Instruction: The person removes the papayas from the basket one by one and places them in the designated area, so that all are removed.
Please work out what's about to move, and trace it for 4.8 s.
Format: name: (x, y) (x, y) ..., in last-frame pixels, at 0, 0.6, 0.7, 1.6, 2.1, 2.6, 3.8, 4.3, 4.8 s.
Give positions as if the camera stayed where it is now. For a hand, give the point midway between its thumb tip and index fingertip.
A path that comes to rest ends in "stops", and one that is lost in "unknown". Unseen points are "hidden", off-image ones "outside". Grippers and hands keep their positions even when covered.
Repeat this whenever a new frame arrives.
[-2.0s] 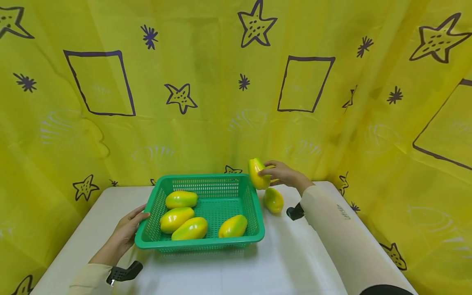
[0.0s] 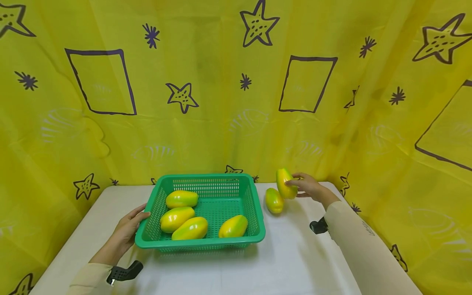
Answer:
yellow-green papaya: (286, 184) (291, 189) (291, 190) (292, 196) (294, 199) (294, 200) (292, 198) (294, 198) (296, 198)
right hand: (293, 181) (297, 187) (297, 188) (299, 193) (300, 195) (300, 196) (300, 196) (303, 195) (306, 193)

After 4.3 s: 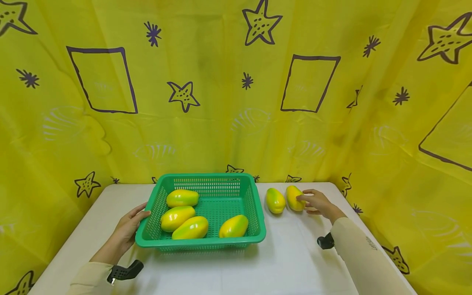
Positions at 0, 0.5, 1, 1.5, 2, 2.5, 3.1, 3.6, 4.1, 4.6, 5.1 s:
right hand: (305, 196) (307, 193) (305, 190) (294, 189) (274, 192) (254, 204) (238, 214) (233, 221) (232, 225) (232, 228) (233, 230)

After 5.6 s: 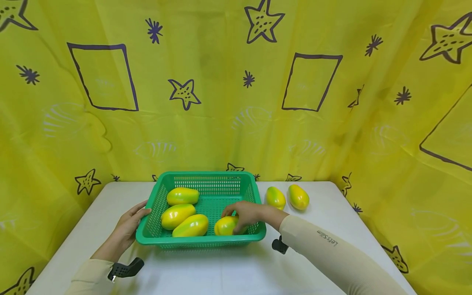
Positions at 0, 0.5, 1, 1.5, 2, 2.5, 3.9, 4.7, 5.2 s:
yellow-green papaya: (229, 225) (228, 223) (227, 218) (227, 215) (229, 213) (231, 209) (255, 193) (291, 185) (308, 183)
right hand: (231, 227) (229, 223) (228, 215) (229, 208) (230, 205) (234, 199) (260, 183) (298, 176) (314, 174)

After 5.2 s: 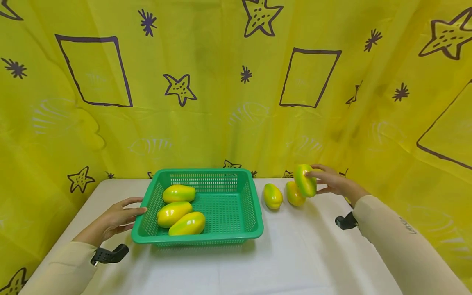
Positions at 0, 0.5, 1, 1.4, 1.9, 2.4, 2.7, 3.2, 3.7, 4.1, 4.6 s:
yellow-green papaya: (305, 180) (313, 182) (319, 188) (318, 193) (316, 195) stops
right hand: (312, 171) (321, 173) (325, 180) (323, 185) (321, 187) (320, 190) (320, 191) (322, 191) (327, 189) (324, 179) (290, 171)

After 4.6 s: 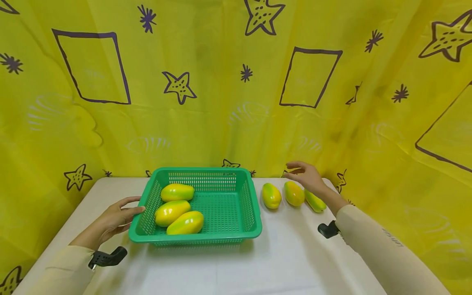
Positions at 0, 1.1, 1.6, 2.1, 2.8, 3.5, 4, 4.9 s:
right hand: (289, 171) (212, 206) (195, 214) (192, 217) (190, 224) stops

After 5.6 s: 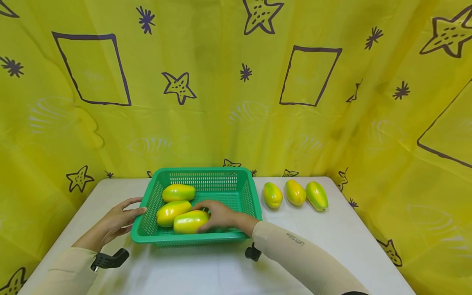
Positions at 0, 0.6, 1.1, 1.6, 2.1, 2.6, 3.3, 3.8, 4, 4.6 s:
yellow-green papaya: (192, 222) (200, 215) (208, 211) (222, 205) (237, 203) (253, 203) (270, 206) (280, 210) (281, 212) (279, 219)
right hand: (196, 222) (205, 214) (214, 209) (229, 203) (245, 201) (260, 202) (279, 204) (288, 207) (289, 209) (286, 216)

